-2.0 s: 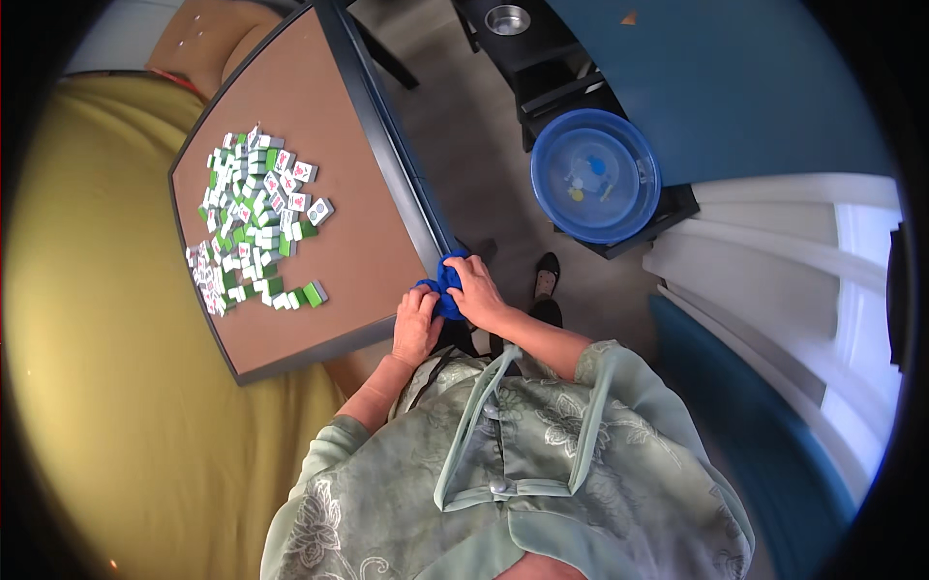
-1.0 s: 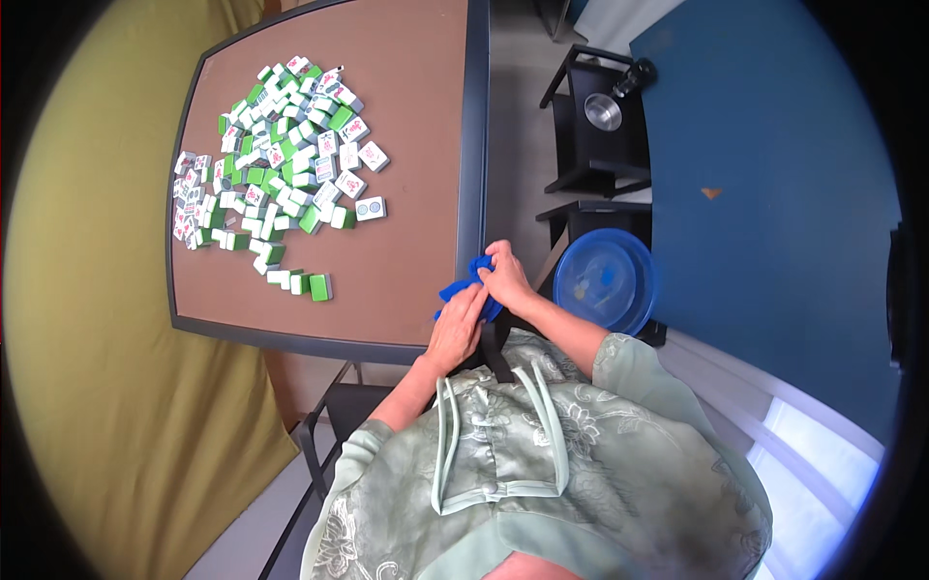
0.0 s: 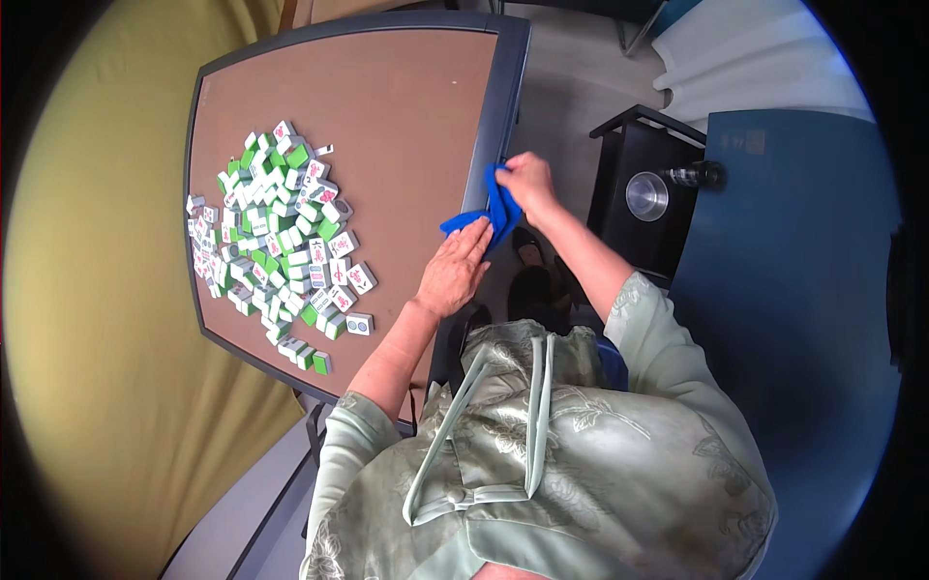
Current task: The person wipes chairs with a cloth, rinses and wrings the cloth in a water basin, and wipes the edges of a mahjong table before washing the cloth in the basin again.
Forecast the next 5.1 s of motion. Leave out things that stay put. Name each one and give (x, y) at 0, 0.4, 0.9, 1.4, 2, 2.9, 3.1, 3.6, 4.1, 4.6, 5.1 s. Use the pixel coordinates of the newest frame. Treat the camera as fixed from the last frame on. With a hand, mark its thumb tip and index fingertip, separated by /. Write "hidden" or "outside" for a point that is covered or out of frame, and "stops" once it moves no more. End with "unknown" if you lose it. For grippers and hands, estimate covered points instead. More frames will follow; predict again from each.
blue cloth: (492, 213) (483, 186) (485, 225) (516, 99) (504, 46) (461, 53) (479, 58) (447, 48) (406, 46) (403, 41) (385, 40)
left hand: (490, 265)/(493, 227) (503, 246)/(504, 206) (491, 279)/(491, 240) (519, 149)/(525, 112) (547, 94)/(540, 63) (527, 52)/(494, 38) (543, 49)/(504, 41) (497, 29)/(457, 31) (459, 23)/(425, 27) (442, 15)/(408, 20) (432, 15)/(394, 24)
right hand: (496, 175)/(508, 169) (499, 164)/(517, 149) (500, 191)/(520, 176) (521, 78)/(538, 68) (515, 47)/(514, 33) (469, 51)/(466, 48) (493, 53)/(477, 53) (449, 41)/(439, 40) (409, 36)/(407, 43) (397, 40)/(395, 40) (401, 28)/(377, 34)

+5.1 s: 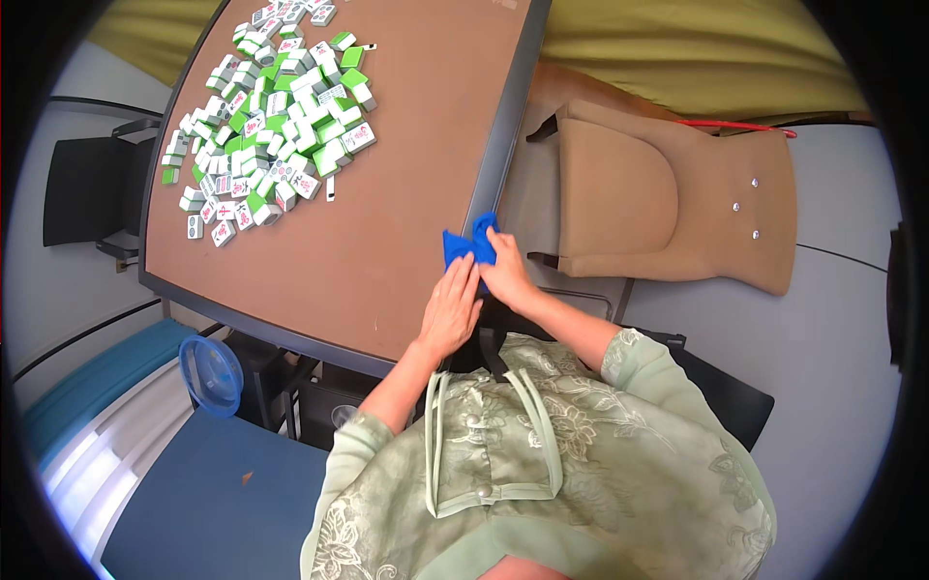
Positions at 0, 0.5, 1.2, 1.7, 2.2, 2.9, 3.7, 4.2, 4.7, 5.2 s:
blue cloth: (472, 245) (493, 203) (530, 38) (521, 105) (545, 41) outside (542, 4) (539, 40) (479, 129) (473, 248)
left hand: (481, 303)/(479, 266) (494, 268)/(494, 234) (539, 80)/(535, 51) (525, 174)/(525, 131) (546, 98)/(540, 63) (539, 14)/(512, 2) (566, 49)/(561, 39) (547, 94)/(544, 86) (441, 156)/(435, 153) (451, 231)/(446, 235)
right hand: (484, 261)/(492, 228) (495, 230)/(503, 217) (520, 43)/(534, 43) (507, 118)/(518, 116) (529, 50)/(538, 51) outside (549, 12)/(538, 3) (535, 62)/(529, 52) (473, 116)/(449, 119) (487, 233)/(447, 237)

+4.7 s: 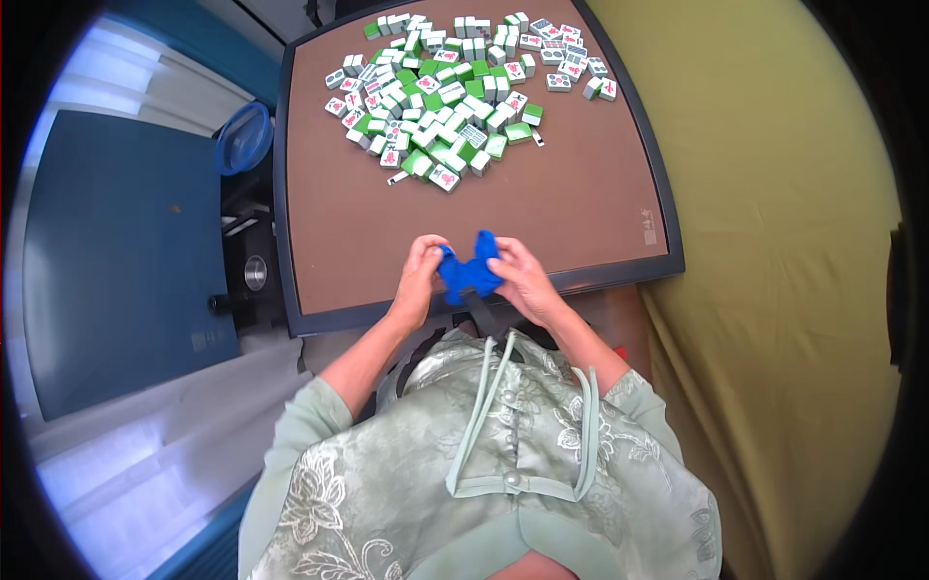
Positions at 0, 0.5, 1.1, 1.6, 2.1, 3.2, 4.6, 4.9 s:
blue cloth: (470, 273) (443, 290) (344, 411) (402, 336) (296, 187) (245, 142) stops
left hand: (450, 252)/(456, 245) (403, 288)/(404, 284) (283, 425)/(303, 415) (333, 357)/(345, 337) (222, 216)/(230, 205) (384, 329)/(370, 306) (205, 325)/(216, 315) (182, 275)/(195, 267)
right hand: (495, 260)/(490, 242) (407, 316)/(394, 287) (437, 232)/(430, 229) (353, 349)/(328, 340) (358, 279)/(358, 275) (468, 287)/(464, 288) (305, 251)/(307, 241) (272, 202)/(273, 192)

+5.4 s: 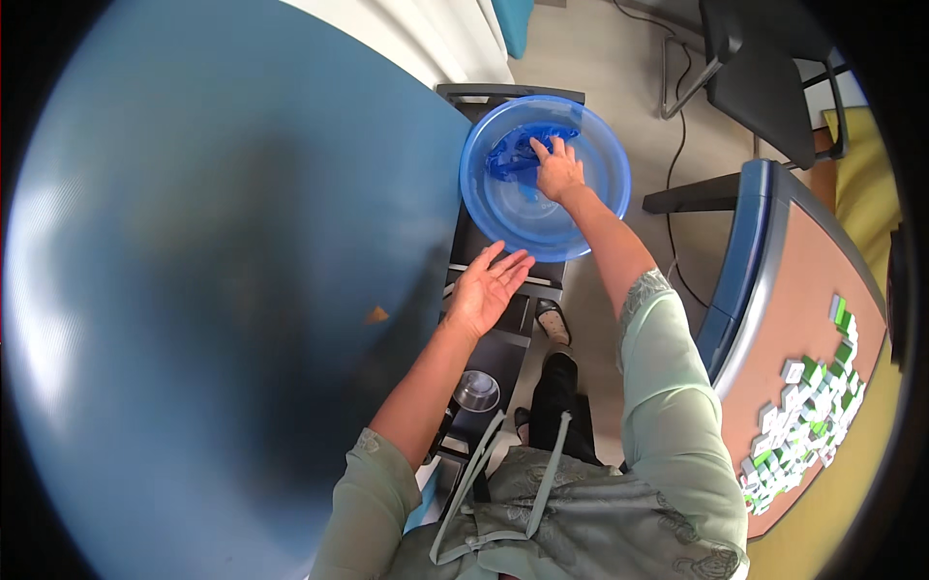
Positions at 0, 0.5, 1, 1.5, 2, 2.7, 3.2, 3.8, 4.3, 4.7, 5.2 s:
blue cloth: (523, 152) (506, 180) (507, 188) (510, 185) (517, 180) (529, 173) (520, 182) (507, 194) (510, 143) (521, 151) (515, 161)
left hand: (490, 245)/(507, 244) (487, 202)/(522, 210) (497, 165)/(532, 167) (511, 168)/(537, 163) (519, 155)/(537, 158) (530, 157)/(547, 163) (527, 154)/(543, 164) (478, 151)/(518, 169) (537, 194)/(533, 194) (527, 172)/(529, 188) (537, 184)/(523, 188)
right hand: (545, 173)/(536, 142) (512, 198)/(515, 187) (513, 180)/(509, 167) (515, 181)/(522, 152) (521, 169)/(533, 148) (541, 148)/(536, 173) (534, 155)/(525, 175) (492, 162)/(501, 175) (473, 133)/(504, 128) (489, 146)/(446, 112) (488, 99)/(478, 123)

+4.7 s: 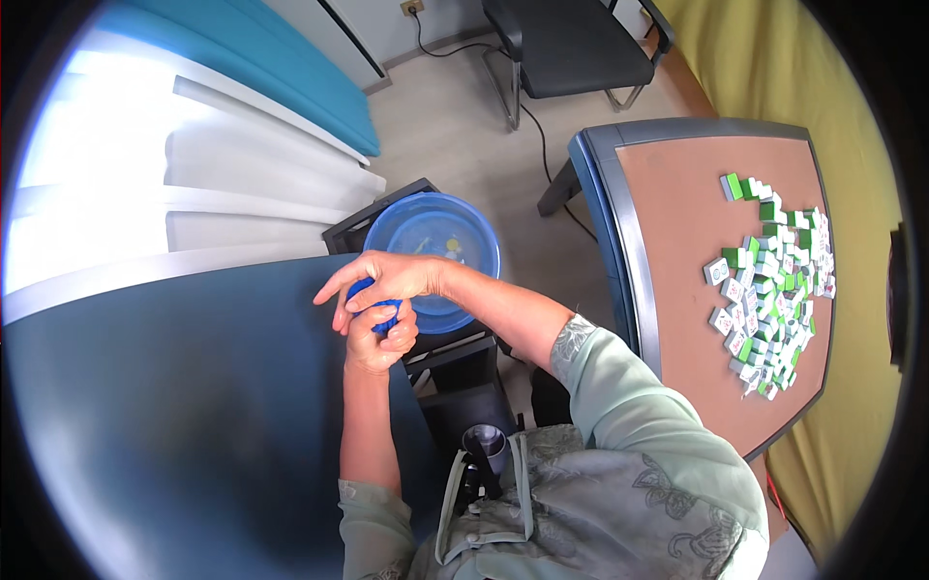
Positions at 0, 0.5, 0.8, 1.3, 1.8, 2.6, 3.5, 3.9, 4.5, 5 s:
blue cloth: (373, 304) (388, 292) (381, 297) (368, 306) (356, 315) (487, 573) (644, 565) (693, 552) outside (643, 536)
left hand: (388, 308)/(399, 312) (415, 291)/(407, 301) (413, 279)/(406, 282) (423, 290)/(409, 290) (385, 309)/(376, 294) (444, 548)/(450, 524) (677, 532)/(690, 514) (679, 563)/(693, 533) (603, 568)/(622, 567) (654, 545)/(657, 520)
right hand: (354, 314)/(323, 304) (350, 258)/(354, 278) (374, 241)/(376, 251) (397, 243)/(399, 251) (346, 324)/(341, 296) (511, 574)/(486, 546) (683, 543)/(689, 532) (686, 540)/(683, 533) (635, 572)/(618, 574) (647, 500)/(621, 504)

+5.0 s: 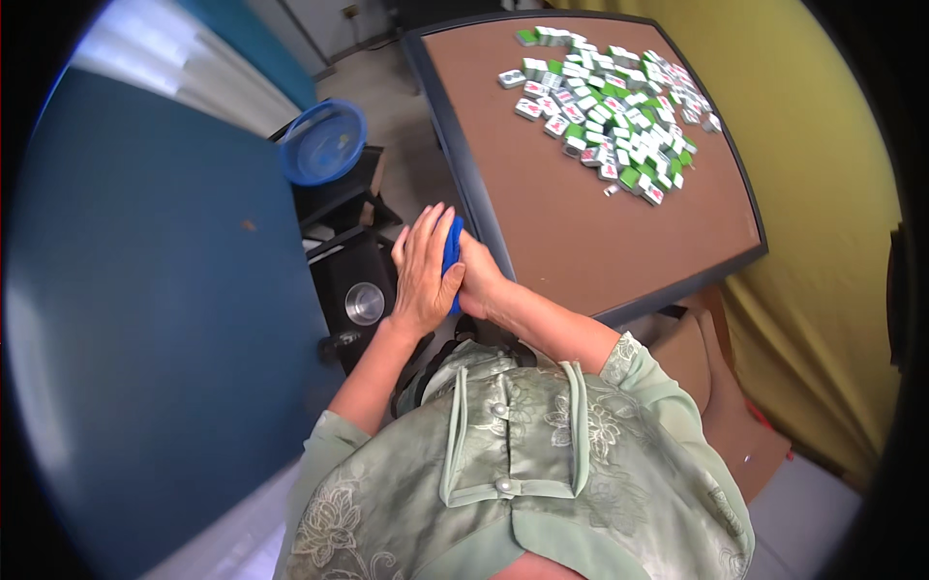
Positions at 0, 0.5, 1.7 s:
blue cloth: (453, 258) (518, 256) (363, 143)
left hand: (466, 261)/(452, 216) (493, 224)/(533, 245) (400, 180)/(410, 174)
right hand: (454, 224)/(425, 233) (546, 274)/(526, 294) (693, 375)/(694, 368)

